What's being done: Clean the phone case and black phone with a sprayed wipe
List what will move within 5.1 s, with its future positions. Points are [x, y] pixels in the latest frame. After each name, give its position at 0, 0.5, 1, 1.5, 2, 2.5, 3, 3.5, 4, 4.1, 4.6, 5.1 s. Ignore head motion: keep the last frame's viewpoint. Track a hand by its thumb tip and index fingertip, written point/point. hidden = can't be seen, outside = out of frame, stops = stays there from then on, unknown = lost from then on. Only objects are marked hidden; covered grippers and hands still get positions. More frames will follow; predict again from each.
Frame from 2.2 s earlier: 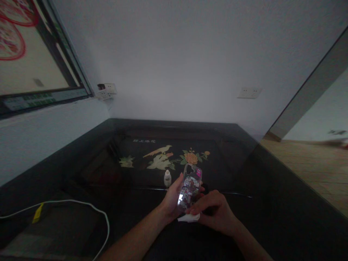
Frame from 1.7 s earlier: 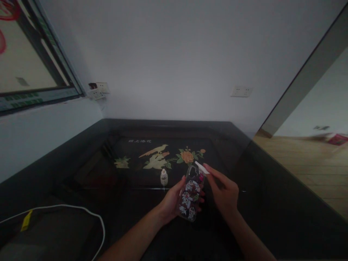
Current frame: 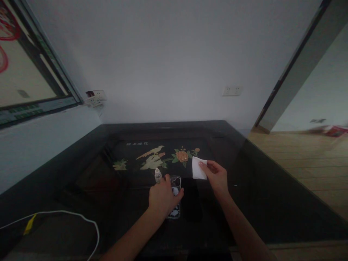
clear patterned phone case: [175, 197] [173, 198] [173, 198] [172, 183] [165, 194] stops
black smartphone: [192, 199] [192, 199] [192, 199] [192, 199] [192, 199] [193, 198] [185, 196] [186, 196] [186, 190] [186, 195] [187, 199] [187, 195]
white folded wipe: [199, 168] [198, 169] [199, 168] [201, 166] [202, 165] [202, 165] [201, 166] [199, 166] [183, 204] [180, 221] [195, 171] [178, 215]
left hand: [181, 187]/[169, 183] [180, 188]/[167, 181] [181, 189]/[166, 179] [189, 187]/[175, 179] [201, 189]/[186, 183] [202, 190]/[188, 182] [194, 182]/[186, 175] [184, 174]/[188, 176] [180, 175]/[193, 179] stops
right hand: [200, 164]/[202, 163] [198, 164]/[200, 164] [200, 164]/[201, 163] [202, 162]/[204, 161] [204, 162]/[205, 160] [205, 161]/[205, 161] [203, 162]/[204, 162] [201, 165]/[201, 163] [189, 214]/[178, 211] [190, 234]/[177, 232] [198, 172]/[196, 170] [186, 225]/[173, 221]

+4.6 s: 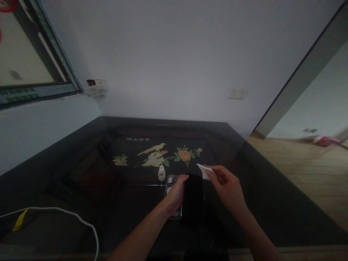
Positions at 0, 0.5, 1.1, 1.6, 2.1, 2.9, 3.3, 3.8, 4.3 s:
black smartphone: [192, 199] [192, 195] [192, 199] [192, 194] [187, 194] [193, 205] [189, 206] [191, 199] [191, 204]
white folded wipe: [204, 171] [186, 215] [201, 171] [188, 216] [203, 246] [200, 175] [191, 189] [185, 241] [198, 181]
left hand: [189, 175]/[196, 177] [187, 173]/[197, 179] [190, 173]/[197, 177] [188, 173]/[194, 176] [197, 180]/[194, 178] [192, 176]/[208, 185] [188, 174]/[203, 184] [186, 173]/[204, 182] [188, 174]/[203, 179]
right hand: [208, 173]/[205, 170] [195, 226]/[182, 222] [209, 176]/[204, 170] [198, 228]/[183, 224] [209, 236]/[203, 232] [210, 184]/[202, 177] [196, 203]/[184, 195] [199, 244]/[187, 240] [203, 192]/[194, 186]

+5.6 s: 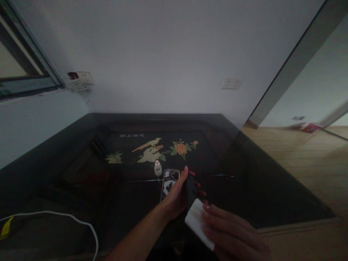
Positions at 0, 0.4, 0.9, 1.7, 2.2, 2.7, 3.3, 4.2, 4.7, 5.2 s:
white folded wipe: [198, 221] [192, 225] [218, 208] [211, 203] [201, 186] [201, 180] [205, 180] stops
left hand: [185, 167]/[194, 175] [181, 165]/[191, 175] [185, 167]/[194, 176] [183, 165]/[189, 172] [185, 166]/[188, 172] [192, 171]/[189, 173] [197, 174]/[190, 172] [193, 182]/[192, 172] [199, 183]/[191, 172] [200, 184]/[191, 173]
right hand: [214, 239]/[203, 231] [206, 243]/[195, 238] [232, 221]/[222, 212] [214, 196]/[214, 197] [205, 183]/[208, 185] [206, 190]/[207, 181] [198, 202]/[196, 207] [198, 201]/[198, 199] [198, 199]/[197, 192] [198, 199]/[197, 194]

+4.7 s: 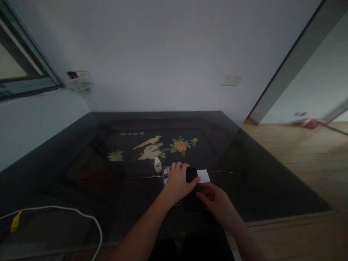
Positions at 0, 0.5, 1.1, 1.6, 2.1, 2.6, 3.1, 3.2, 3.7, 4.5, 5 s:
clear patterned phone case: [167, 180] [167, 180] [167, 180] [174, 186] [178, 185] [180, 184] [179, 185] [179, 185] [180, 187] [185, 201] [189, 190]
black smartphone: [192, 190] [193, 190] [194, 190] [194, 190] [194, 187] [189, 183] [188, 183] [188, 183] [189, 186] [187, 201] [189, 190]
left hand: [199, 179]/[191, 169] [199, 180]/[190, 170] [201, 180]/[192, 170] [167, 179]/[163, 178] [172, 176]/[171, 179] [183, 174]/[180, 177] [181, 172]/[180, 175] [180, 171]/[180, 176] [182, 174]/[180, 178] [186, 173]/[186, 177] [181, 182]/[182, 189]
right hand: [198, 194]/[197, 188] [198, 193]/[197, 189] [198, 192]/[196, 192] [199, 190]/[197, 191] [200, 188]/[197, 188] [196, 184]/[193, 177] [196, 184]/[193, 177] [195, 184]/[193, 176] [196, 187]/[191, 187] [194, 203]/[191, 202] [197, 190]/[191, 192]

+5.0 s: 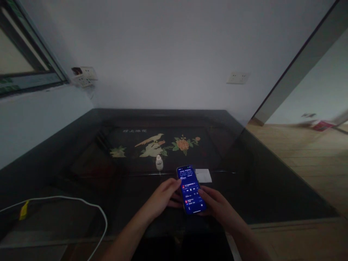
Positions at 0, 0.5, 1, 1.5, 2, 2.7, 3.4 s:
clear patterned phone case: [190, 189] [188, 189] [187, 189] [188, 190] [184, 187] [183, 190] [185, 184]
black smartphone: [190, 189] [189, 189] [188, 189] [188, 190] [184, 187] [183, 190] [185, 184]
left hand: [182, 180]/[182, 188] [189, 207]/[184, 210] [187, 205]/[184, 205] [186, 204]/[185, 204] [183, 201]/[182, 203] [185, 220]/[170, 171] [187, 211]/[182, 173]
right hand: [198, 190]/[192, 191] [196, 190]/[190, 195] [193, 191]/[189, 196] [193, 192]/[189, 194] [192, 207]/[186, 194] [193, 210]/[188, 183] [189, 186]/[189, 176]

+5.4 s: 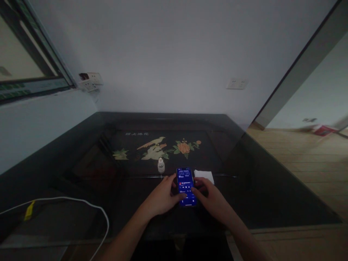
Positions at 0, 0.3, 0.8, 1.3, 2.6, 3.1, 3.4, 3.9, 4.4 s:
left hand: [185, 196]/[180, 178] [187, 173]/[188, 176] [184, 166]/[184, 171] [188, 173]/[177, 166] [193, 177]/[182, 169] stops
right hand: [193, 188]/[193, 182] [204, 160]/[209, 169] [202, 157]/[209, 167] [201, 157]/[209, 166] [199, 159]/[206, 166] stops

